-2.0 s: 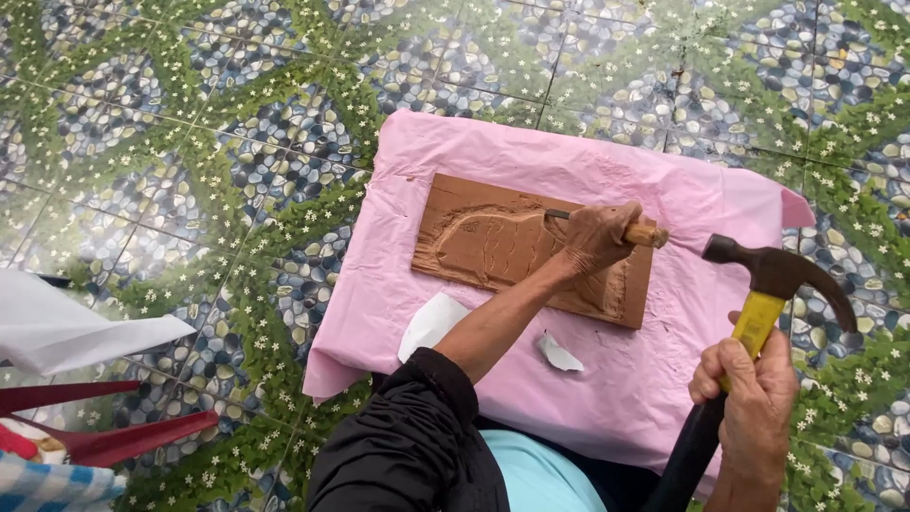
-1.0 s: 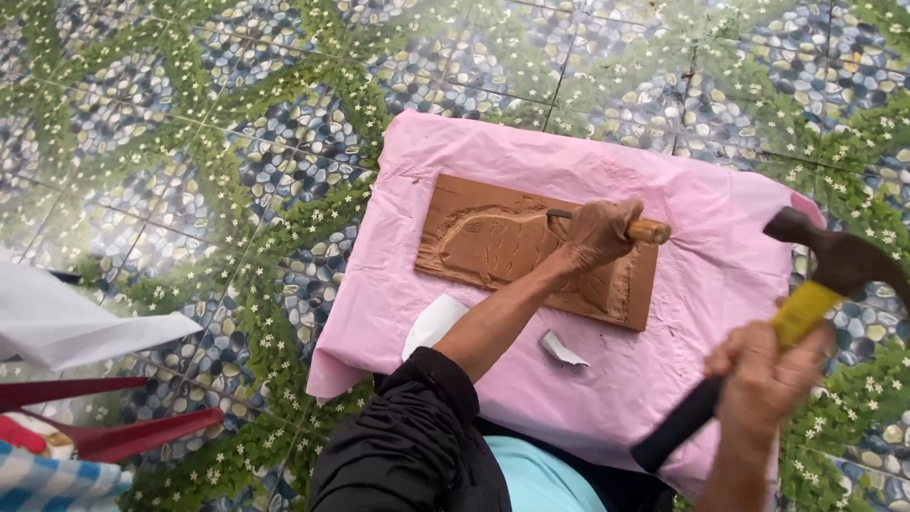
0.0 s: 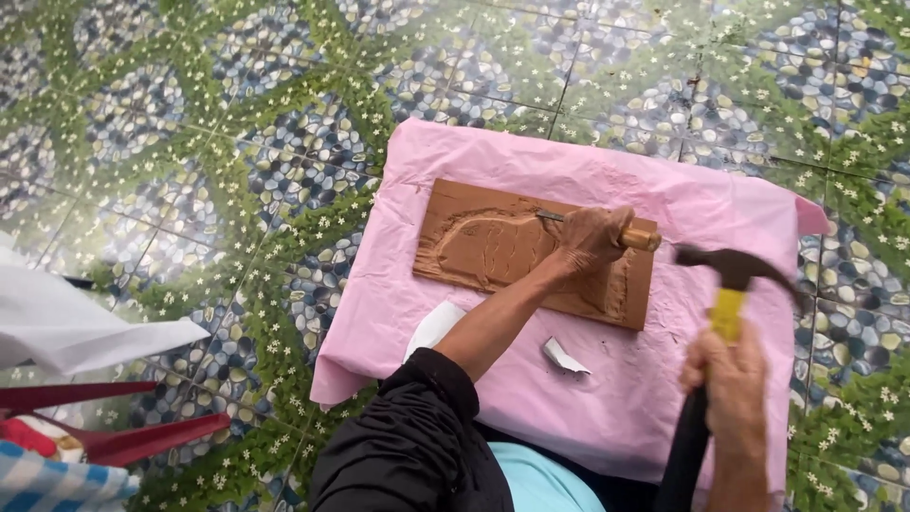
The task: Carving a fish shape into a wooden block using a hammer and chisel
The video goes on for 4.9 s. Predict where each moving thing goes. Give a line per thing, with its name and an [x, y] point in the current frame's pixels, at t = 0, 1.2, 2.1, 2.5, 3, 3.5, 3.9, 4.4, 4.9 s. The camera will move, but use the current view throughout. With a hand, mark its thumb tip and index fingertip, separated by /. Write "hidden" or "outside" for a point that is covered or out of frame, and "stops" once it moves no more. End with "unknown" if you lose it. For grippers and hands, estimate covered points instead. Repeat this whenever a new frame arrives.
claw hammer with yellow and black handle: [722, 327] [745, 341] [699, 323] [697, 328] [747, 334] [719, 332] [726, 329] [746, 317] [737, 304]
chisel with wooden handle: [601, 230] [600, 229] [594, 229] [593, 230] [591, 231] [592, 233] [595, 227] [595, 213] [599, 218]
left hand: [645, 223]/[617, 226] [651, 232]/[621, 230] [636, 222]/[612, 227] [632, 225]/[610, 229] [630, 233]/[607, 230] [645, 240]/[610, 236] [647, 229]/[616, 226] [638, 204]/[615, 209] [646, 214]/[619, 215]
right hand: [703, 334]/[709, 308] [722, 343]/[728, 320] [678, 332]/[683, 314] [677, 337]/[681, 318] [721, 334]/[731, 312] [699, 336]/[703, 319] [705, 334]/[712, 316] [721, 316]/[731, 298] [713, 301]/[735, 283]

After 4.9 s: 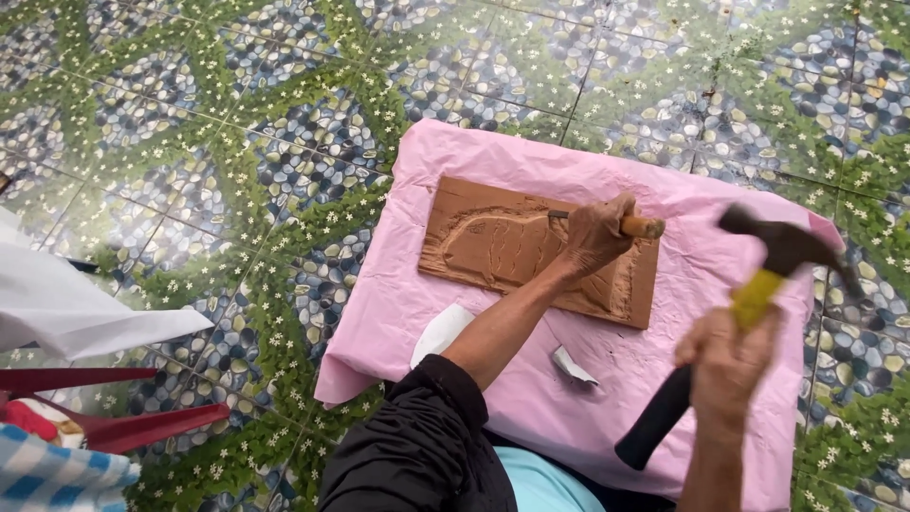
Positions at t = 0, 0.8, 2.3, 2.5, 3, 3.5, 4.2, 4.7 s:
claw hammer with yellow and black handle: [745, 310] [725, 310] [722, 320] [717, 320] [711, 315] [643, 312] stops
chisel with wooden handle: [607, 222] [602, 227] [602, 222] [600, 218] [533, 161] [492, 165] [502, 161] [525, 164]
left hand: [654, 219]/[626, 219] [654, 229]/[618, 226] [650, 218]/[622, 221] [652, 217]/[623, 216] [564, 140]/[557, 133] [453, 124]/[486, 134] [475, 126]/[490, 129] [535, 133]/[517, 133]
right hand: [721, 306]/[743, 289] [703, 303]/[722, 286] [702, 325]/[707, 303] [698, 324]/[703, 303] [692, 318]/[696, 299] [632, 305]/[634, 295] stops

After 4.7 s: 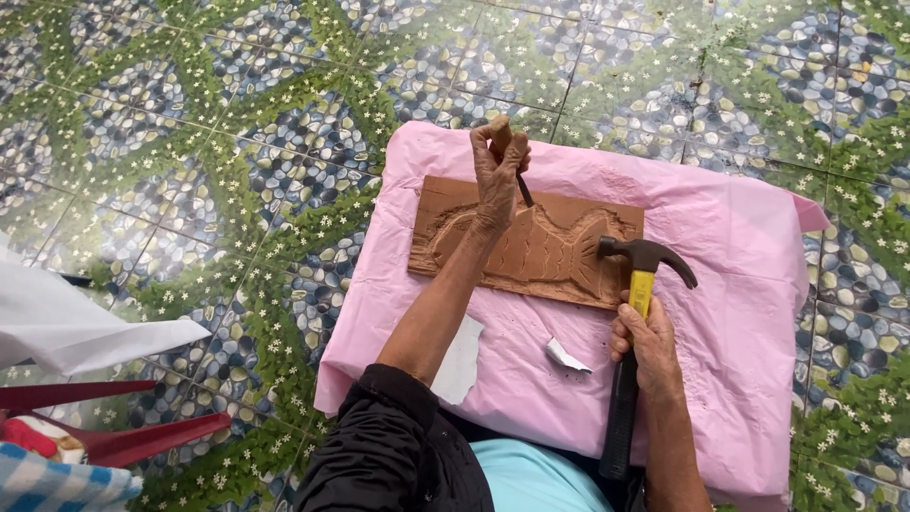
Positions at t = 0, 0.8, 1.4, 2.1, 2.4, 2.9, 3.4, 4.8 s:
claw hammer with yellow and black handle: [637, 309] [656, 253] [625, 177] [615, 189] [629, 174] [639, 155] [628, 197] [638, 231]
chisel with wooden handle: [510, 161] [523, 170] [530, 174] [527, 182] [528, 172] [525, 178] [528, 191] [530, 205]
left hand: [519, 129]/[501, 129] [555, 151]/[539, 153] [559, 167]/[554, 157] [551, 172]/[548, 166] [558, 167]/[554, 160] [556, 169]/[544, 168] [555, 185]/[547, 186] [558, 204]/[564, 185]
right hand: [623, 305]/[627, 293] [650, 253]/[642, 251] [595, 167]/[606, 154] [589, 184]/[598, 164] [606, 173]/[613, 152] [618, 143]/[627, 135] [607, 185]/[606, 161] [628, 227]/[624, 201]

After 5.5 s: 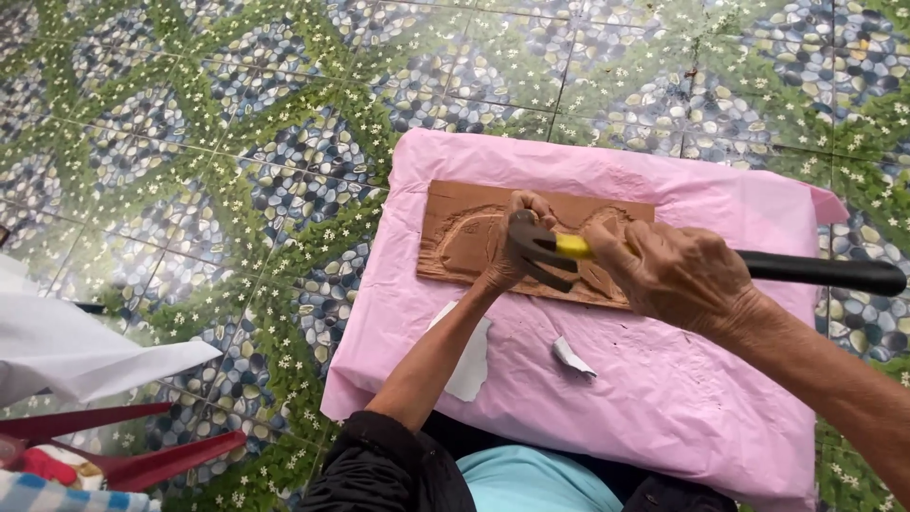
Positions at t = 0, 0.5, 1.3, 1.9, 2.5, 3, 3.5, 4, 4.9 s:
claw hammer with yellow and black handle: [626, 253] [609, 270] [645, 296] [645, 303] [649, 288] [623, 250] [647, 256] [684, 303] [682, 287]
chisel with wooden handle: [526, 219] [524, 225] [499, 202] [522, 203] [524, 196] [521, 203] [523, 207] [519, 179] [540, 197]
left hand: [556, 221]/[546, 212] [555, 217]/[539, 213] [530, 198]/[515, 212] [552, 210]/[542, 201] [553, 204]/[545, 195] [553, 209]/[556, 207] [550, 214]/[550, 198] [538, 182]/[530, 178] [543, 202]/[560, 197]
right hand: [606, 236]/[609, 225] [595, 273]/[601, 259] [640, 290]/[631, 290] [638, 294]/[630, 290] [639, 285]/[633, 283] [610, 242]/[622, 250] [625, 258]/[633, 233] [671, 305]/[665, 281] [664, 299]/[671, 266]

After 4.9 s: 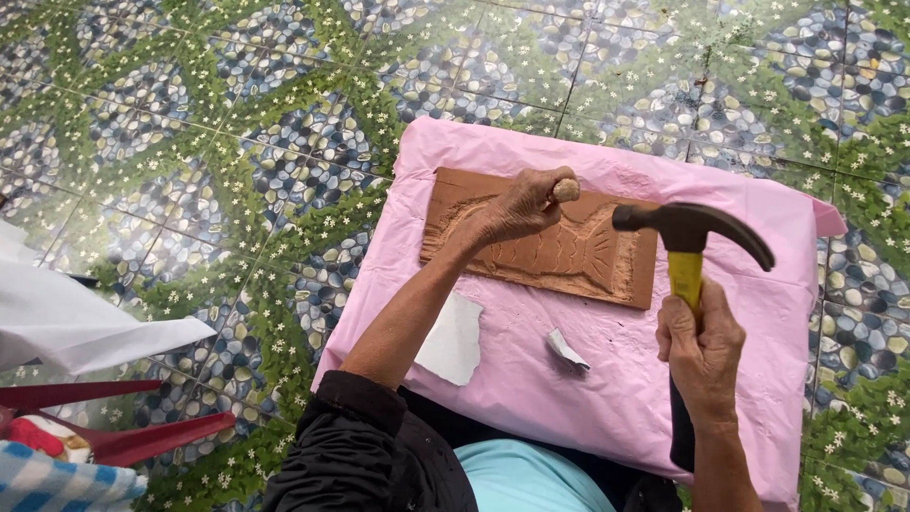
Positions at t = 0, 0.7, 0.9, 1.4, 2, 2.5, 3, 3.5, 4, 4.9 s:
claw hammer with yellow and black handle: [685, 293] [668, 270] [668, 270] [682, 265] [680, 289] [660, 303] [661, 302] [690, 328] [638, 340] [643, 349]
chisel with wooden handle: [549, 195] [552, 197] [553, 206] [537, 190] [350, 226] [364, 272] [407, 247] [430, 265] [602, 252] [641, 243]
wooden block with fish carving: [540, 236] [540, 236] [540, 236] [540, 236] [540, 236] [540, 236] [532, 246] [555, 268] [545, 258] [545, 258]
left hand: [552, 201]/[569, 197] [572, 218]/[573, 198] [577, 225]/[581, 208] [559, 206]/[561, 197] [367, 223]/[362, 222] [382, 276]/[386, 261] [427, 249]/[426, 240] [446, 270]/[446, 256] [651, 285]/[640, 252] [694, 267]/[681, 242]
right hand: [667, 303]/[675, 271] [639, 264]/[650, 252] [643, 263]/[654, 244] [670, 267]/[663, 269] [656, 282]/[660, 265] [635, 305]/[646, 310] [634, 303]/[648, 313] [663, 325]/[674, 337] [630, 328]/[632, 328] [638, 338]/[637, 335]

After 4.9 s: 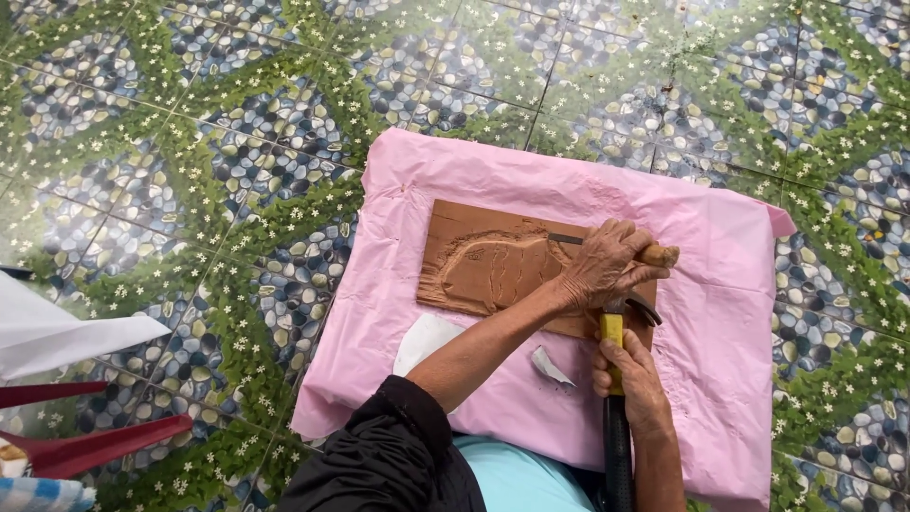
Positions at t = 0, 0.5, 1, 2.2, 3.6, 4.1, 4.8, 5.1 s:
claw hammer with yellow and black handle: [613, 353] [613, 355] [612, 354] [726, 297] [720, 326] [731, 323] [720, 295] [718, 304]
chisel with wooden handle: [616, 249] [612, 239] [612, 235] [607, 231] [602, 241] [600, 233] [591, 232] [588, 232]
left hand: [666, 274]/[653, 249] [662, 263]/[647, 241] [663, 256]/[650, 231] [649, 236]/[636, 230] [648, 244]/[630, 245] [644, 235]/[629, 233] [631, 236]/[624, 235] [625, 238]/[623, 234]
right hand: [608, 341]/[606, 338] [609, 342]/[608, 340] [607, 344]/[607, 341] [703, 287]/[717, 276] [706, 315]/[707, 305] [719, 310]/[723, 294] [704, 286]/[707, 274] [704, 292]/[702, 277]

